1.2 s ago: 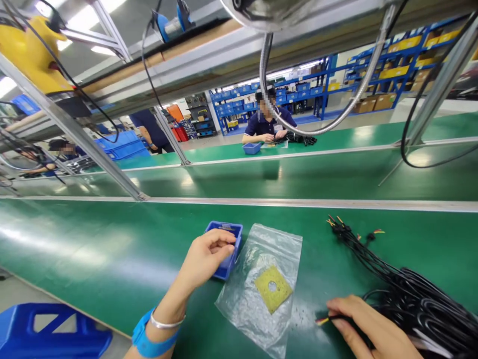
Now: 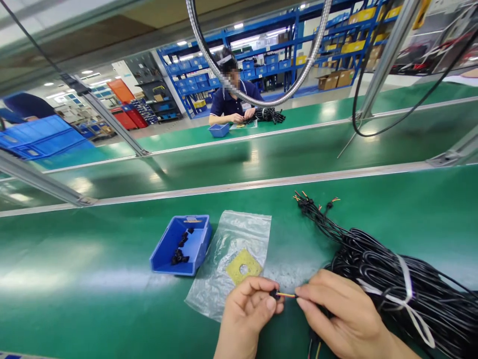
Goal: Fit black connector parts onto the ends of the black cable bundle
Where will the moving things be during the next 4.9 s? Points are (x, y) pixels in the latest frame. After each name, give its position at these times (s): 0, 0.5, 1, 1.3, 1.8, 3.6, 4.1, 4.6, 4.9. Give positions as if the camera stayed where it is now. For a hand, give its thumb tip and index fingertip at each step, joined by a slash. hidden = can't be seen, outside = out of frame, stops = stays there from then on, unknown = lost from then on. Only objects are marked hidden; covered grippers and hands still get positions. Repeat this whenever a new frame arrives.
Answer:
small black connector: (274, 294) (274, 292) (278, 295) (279, 297) (280, 300) hidden hidden (293, 298) (295, 306)
left hand: (280, 298)/(273, 288) (280, 297)/(271, 288) (283, 300)/(275, 292) (285, 301)/(277, 293) (288, 306)/(278, 295) unknown

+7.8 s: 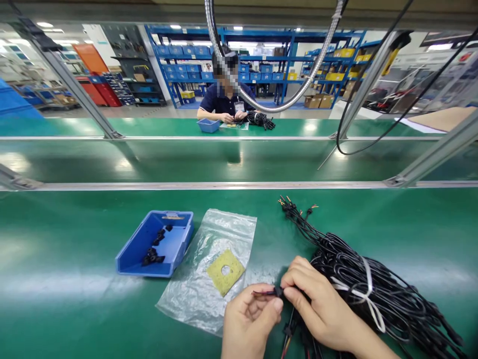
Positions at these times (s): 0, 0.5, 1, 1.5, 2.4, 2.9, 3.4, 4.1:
bundle of black cables: (358, 281) (358, 281) (358, 281) (361, 294) (389, 290) outside outside (476, 309)
small black connector: (278, 291) (280, 303) (290, 320) hidden hidden hidden hidden hidden
left hand: (285, 297)/(276, 292) (278, 311)/(281, 305) (284, 325)/(287, 324) (280, 311)/(280, 300) (259, 275)/(259, 268) (257, 280)/(258, 271) (261, 283)/(262, 274) (361, 319)/(351, 293)
right hand: (287, 287)/(291, 301) (284, 292)/(288, 308) (370, 309)/(357, 245) (373, 318)/(353, 246) (318, 288)/(313, 287) (374, 241)/(345, 228) (378, 246)/(349, 230) (372, 247)/(346, 230)

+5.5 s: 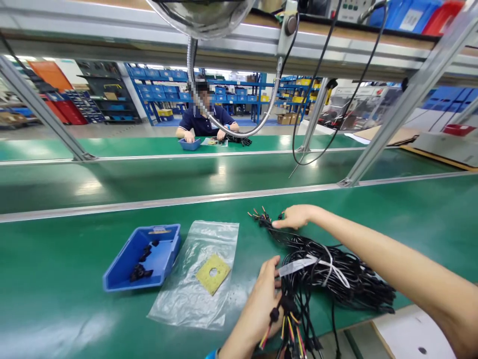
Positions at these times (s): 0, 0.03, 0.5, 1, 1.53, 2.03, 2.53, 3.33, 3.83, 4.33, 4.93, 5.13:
bundle of black cables: (323, 268) (323, 269) (319, 275) (318, 276) (323, 278) (336, 265) (345, 220) (336, 221) stops
clear plastic zip bag: (199, 274) (199, 274) (199, 274) (199, 274) (199, 274) (199, 274) (199, 274) (194, 283) (203, 279) (198, 290) (199, 298) (200, 292)
yellow square sponge with hole: (214, 273) (214, 273) (214, 273) (214, 273) (214, 273) (214, 273) (214, 273) (209, 276) (195, 268) (196, 273) (195, 280) (195, 277)
left hand: (294, 296)/(281, 258) (291, 292)/(278, 259) (273, 245)/(267, 238) (269, 244)/(267, 240) (258, 247)/(260, 243) (254, 250)/(268, 251) (234, 328)/(242, 325) (199, 337)/(211, 324) (174, 343)/(185, 331) (159, 331)/(170, 314) (162, 342)/(171, 320) (160, 336)/(170, 317)
right hand: (266, 227)/(275, 228) (265, 230)/(273, 230) (260, 238)/(266, 243) (270, 224)/(269, 237) (292, 268)/(271, 230) (362, 271)/(330, 230) (316, 227)/(306, 203) (216, 260)/(219, 260) (217, 231)/(219, 225) (213, 277)/(206, 271) (205, 346)/(195, 292) (202, 315)/(194, 286)

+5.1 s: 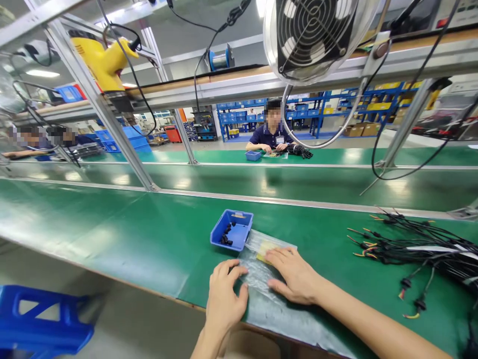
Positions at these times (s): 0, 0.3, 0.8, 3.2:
clear plastic zip bag: (265, 267) (263, 263) (262, 256) (273, 227)
left hand: (239, 283)/(246, 273) (246, 279)/(253, 273) (240, 283)/(254, 271) (293, 234)/(293, 228)
right hand: (269, 282)/(262, 260) (271, 262)/(268, 262) (268, 277)/(265, 263) (347, 187)/(347, 191)

